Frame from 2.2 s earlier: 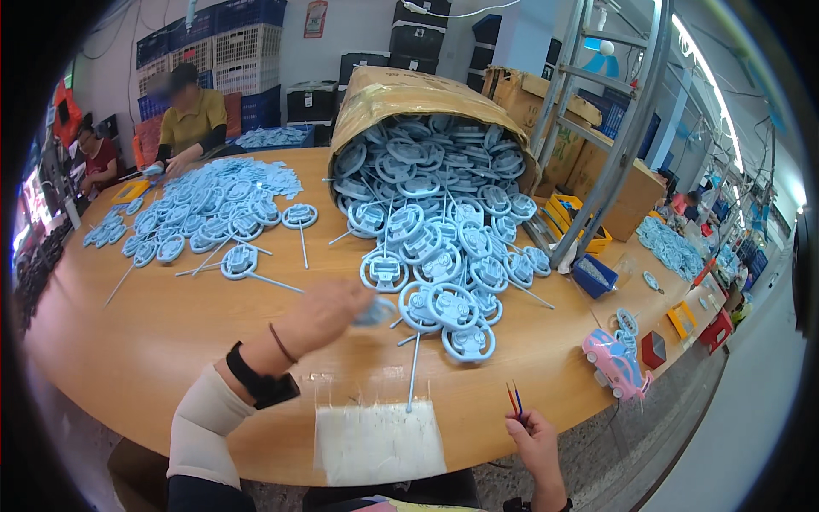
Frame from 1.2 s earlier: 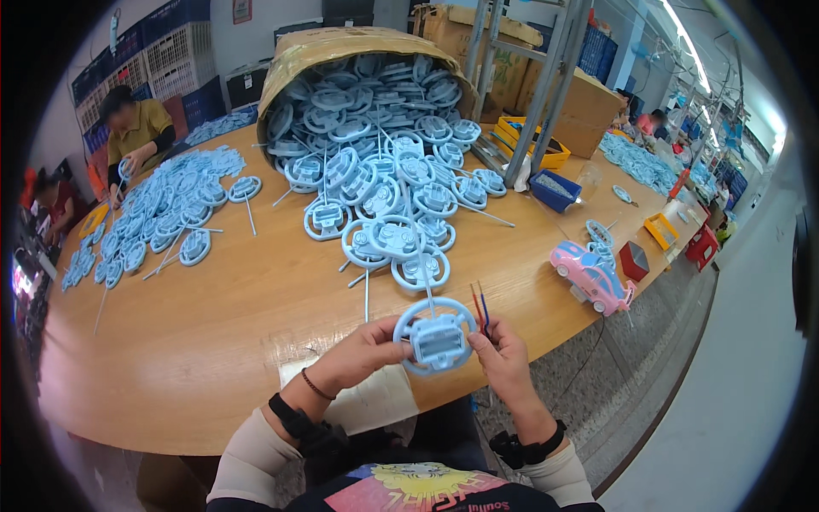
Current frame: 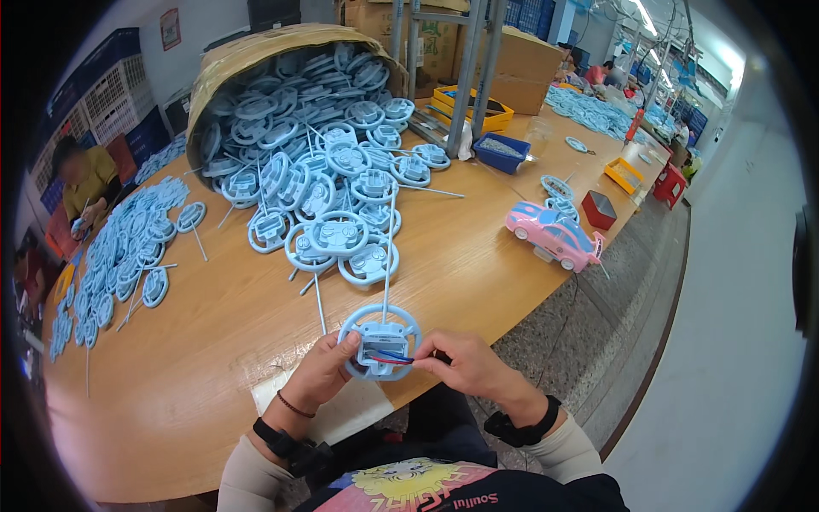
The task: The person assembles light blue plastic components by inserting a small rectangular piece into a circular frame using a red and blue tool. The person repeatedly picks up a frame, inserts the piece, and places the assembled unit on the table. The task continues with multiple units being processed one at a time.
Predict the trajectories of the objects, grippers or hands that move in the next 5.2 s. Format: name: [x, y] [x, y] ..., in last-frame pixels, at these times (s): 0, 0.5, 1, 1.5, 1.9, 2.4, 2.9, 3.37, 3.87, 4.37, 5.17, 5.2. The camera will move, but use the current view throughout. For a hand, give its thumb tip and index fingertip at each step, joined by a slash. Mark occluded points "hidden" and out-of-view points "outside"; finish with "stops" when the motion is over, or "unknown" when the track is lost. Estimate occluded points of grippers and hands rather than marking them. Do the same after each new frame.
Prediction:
red and blue wire probe: [394, 357] [393, 354] [406, 342] [391, 343] [396, 335] [391, 347] [389, 352] [410, 331] [404, 338] [394, 338] [395, 346] [396, 348]
light blue toy steering wheel: [380, 342] [333, 321] [177, 250] stops
light blue toy steering wheel: [338, 234] [338, 234] [341, 232] [328, 296] [385, 317] [380, 327] [378, 335] [225, 244] hidden hidden hidden hidden
light blue toy steering wheel: [308, 247] [308, 247] [308, 247] [308, 247] [308, 247] [308, 247] [308, 247] [308, 247] [322, 246] [292, 255] [383, 327] [384, 329]
left hand: [351, 333]/[372, 333] [306, 313]/[323, 316] [362, 241]/[341, 218] [303, 278]/[312, 282] [353, 319]/[362, 303] [348, 320]/[357, 309] [345, 316]/[374, 318] [218, 256]/[242, 242] [313, 247]/[316, 225] [283, 259]/[284, 254] [342, 316]/[364, 318] [342, 316]/[366, 318]
right hand: [419, 365]/[421, 357] [412, 365]/[417, 355] [427, 354]/[432, 348] [411, 354]/[415, 347] [419, 346]/[424, 339] [414, 356]/[419, 348] [411, 360]/[415, 352] [429, 345]/[433, 339] [424, 351]/[428, 345] [414, 349]/[418, 344] [419, 355]/[425, 348] [419, 356]/[425, 348]

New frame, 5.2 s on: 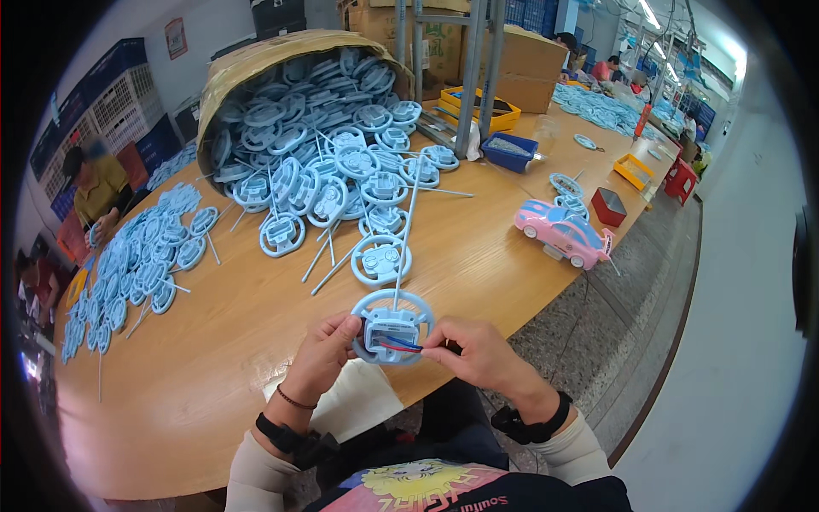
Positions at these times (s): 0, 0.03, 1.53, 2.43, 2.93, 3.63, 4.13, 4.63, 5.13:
red and blue wire probe: [404, 346] [405, 347] [432, 319] [417, 338] [418, 339] [417, 341] [426, 325] [421, 326] [392, 298]
light blue toy steering wheel: [392, 326] [392, 327] [190, 221] [190, 221] [190, 221] [190, 221] hidden hidden hidden
light blue toy steering wheel: [381, 260] [381, 260] [378, 269] [408, 315] [408, 318] [405, 320] [218, 229] stops
light blue toy steering wheel: [282, 233] [282, 233] [282, 233] [282, 233] [282, 233] [282, 233] [282, 233] [285, 248] [379, 319]
left hand: [351, 316]/[374, 318] [352, 316]/[376, 318] [385, 252]/[379, 262] [372, 314]/[392, 307] [376, 310]/[395, 310] [374, 314]/[403, 311] [237, 244]/[257, 233] [300, 245]/[274, 236] [396, 334]/[354, 270]
right hand: [428, 354]/[434, 347] [428, 355]/[434, 347] [450, 334]/[454, 327] [440, 349]/[444, 341] [438, 349]/[445, 343] [441, 351]/[447, 343] [447, 341]/[452, 333] [446, 345]/[443, 333] [415, 325]/[414, 309]

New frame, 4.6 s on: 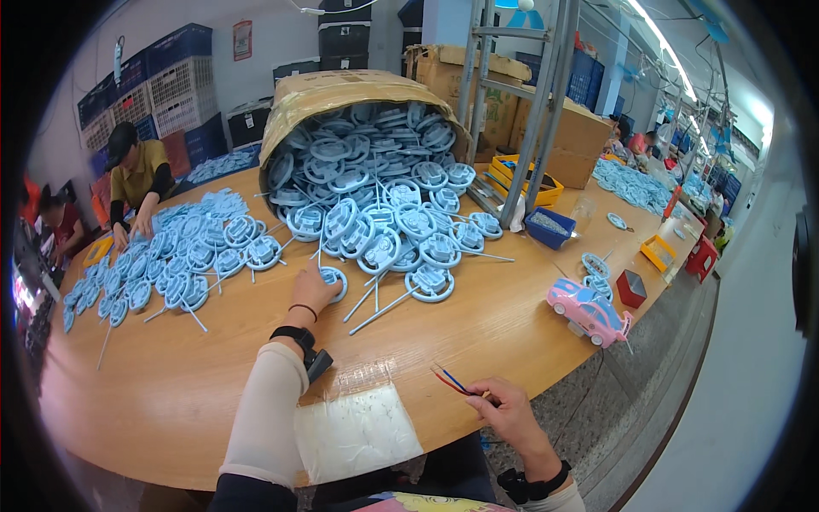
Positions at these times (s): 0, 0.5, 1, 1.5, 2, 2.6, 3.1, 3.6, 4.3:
red and blue wire probe: [452, 381] [435, 354] [477, 340] [499, 313] [599, 282] [537, 306] [465, 351] stops
light blue toy steering wheel: [329, 284] [425, 377] [454, 338] [454, 316] [440, 327] [431, 343] [451, 337] stops
left hand: [341, 284]/[318, 269] [434, 385]/[408, 324] [421, 310]/[435, 301] [420, 291]/[427, 287] [419, 310]/[423, 309] [407, 323]/[413, 323] [422, 323]/[429, 318] [425, 320]/[435, 319] [416, 320]/[425, 327]
right hand: [472, 401]/[470, 390] [452, 380]/[453, 366] [503, 360]/[501, 349] [521, 329]/[519, 324] [593, 331]/[603, 312] [545, 343]/[552, 331] [489, 364]/[489, 355] stops

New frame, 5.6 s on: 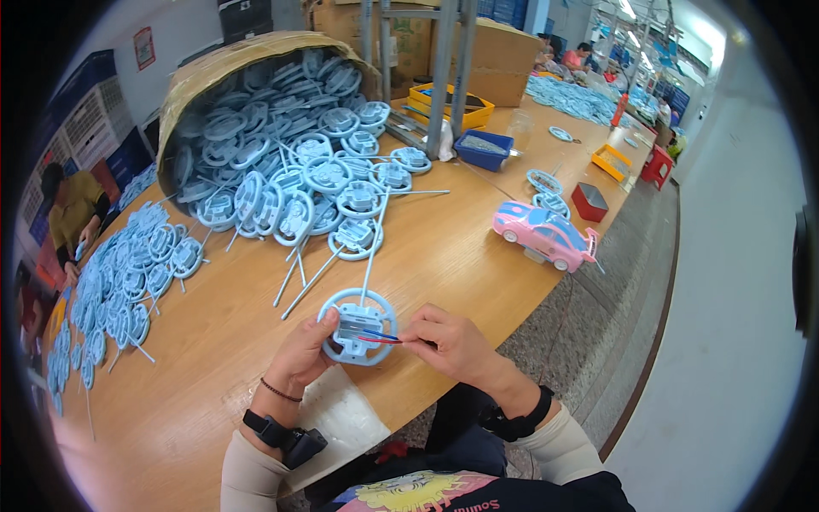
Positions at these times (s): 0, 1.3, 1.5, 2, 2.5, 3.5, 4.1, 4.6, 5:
red and blue wire probe: [380, 338] [381, 337] [384, 342] [383, 348] [378, 357] [402, 334] [368, 337] [375, 345] [372, 354]
light blue toy steering wheel: [293, 216] [318, 313] [326, 320] [370, 330] [364, 340] [153, 311] stops
light blue toy steering wheel: hidden [247, 195] [247, 195] [247, 195] [247, 195] [253, 208] [338, 321] [356, 330] [356, 345]
left hand: [332, 306]/[357, 309] [294, 316]/[297, 302] [305, 331]/[306, 309] [335, 332]/[345, 322] [327, 331]/[359, 329] [252, 207]/[254, 212] [317, 323]/[331, 315] [328, 327]/[346, 319] [329, 325]/[359, 326]
right hand: [414, 345]/[411, 338] [412, 347]/[409, 339] [416, 350]/[414, 344] [414, 358]/[411, 350] [408, 366]/[405, 358] [426, 347]/[425, 338] [400, 345]/[397, 337] [406, 354]/[403, 345] [402, 361]/[397, 352]

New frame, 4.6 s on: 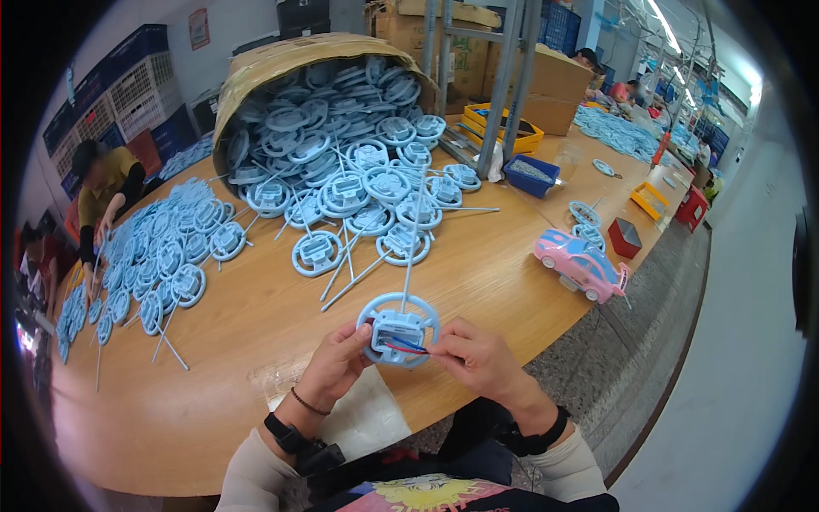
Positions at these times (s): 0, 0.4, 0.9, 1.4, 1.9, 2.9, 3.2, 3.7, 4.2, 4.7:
red and blue wire probe: [409, 347] [405, 355] [407, 349] [397, 350] [418, 335] [401, 343] [405, 352] [399, 356] [423, 337] [435, 336]
light blue toy steering wheel: [398, 329] [397, 342] [388, 336] [393, 336] [185, 277] [138, 345] stops
light blue toy steering wheel: [316, 252] [316, 252] [316, 252] [316, 252] [316, 252] [390, 326] [393, 330] [390, 334] hidden hidden
left hand: [366, 324]/[382, 320] [366, 323]/[394, 327] [362, 321]/[392, 318] [354, 321]/[384, 322] [230, 258]/[251, 253] [359, 315]/[371, 309] [358, 324]/[373, 319] [358, 324]/[384, 321] [258, 229]/[273, 236] [351, 194]/[324, 178]
right hand: [437, 358]/[436, 350] [432, 365]/[429, 356] [437, 359]/[433, 351] [426, 360]/[425, 354] [445, 348]/[442, 341] [433, 353]/[429, 345] [436, 364]/[433, 355] [430, 368]/[428, 360] [448, 350]/[448, 343] [456, 349]/[457, 341]

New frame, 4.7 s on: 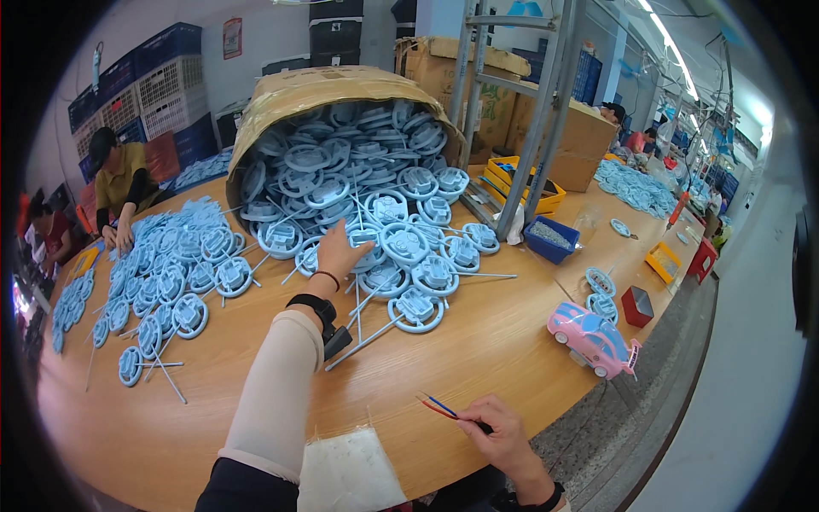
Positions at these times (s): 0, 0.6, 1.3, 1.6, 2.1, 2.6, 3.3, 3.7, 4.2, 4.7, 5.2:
red and blue wire probe: [442, 408] [415, 415] [422, 420] [420, 421] [417, 425] [410, 420] [448, 408] [483, 405] [471, 387] [434, 417] [428, 427]
light blue toy steering wheel: [360, 242] [388, 408] [413, 416] [413, 419] [415, 425] [411, 416] [224, 291] hidden hidden hidden hidden
light blue toy steering wheel: [404, 243] [404, 243] [404, 243] [404, 243] [404, 243] [404, 243] [404, 243] [447, 257] [462, 402] [422, 464] [427, 441]
left hand: [368, 244]/[341, 223] [364, 381]/[373, 372] [380, 394]/[391, 396] [382, 395]/[392, 391] [380, 396]/[402, 397] [373, 388]/[392, 385] [298, 275]/[315, 267] [423, 272]/[429, 258] [416, 400]/[419, 378] [407, 427]/[420, 418] [386, 402]/[396, 395]
right hand: [462, 423]/[463, 416] [443, 427]/[441, 421] [451, 434]/[448, 426] [454, 432]/[448, 425] [447, 439]/[444, 433] [438, 435]/[438, 428] [469, 423]/[471, 417] [499, 424]/[502, 417] [479, 417]/[479, 404] [454, 434]/[455, 422] [456, 438]/[456, 431]

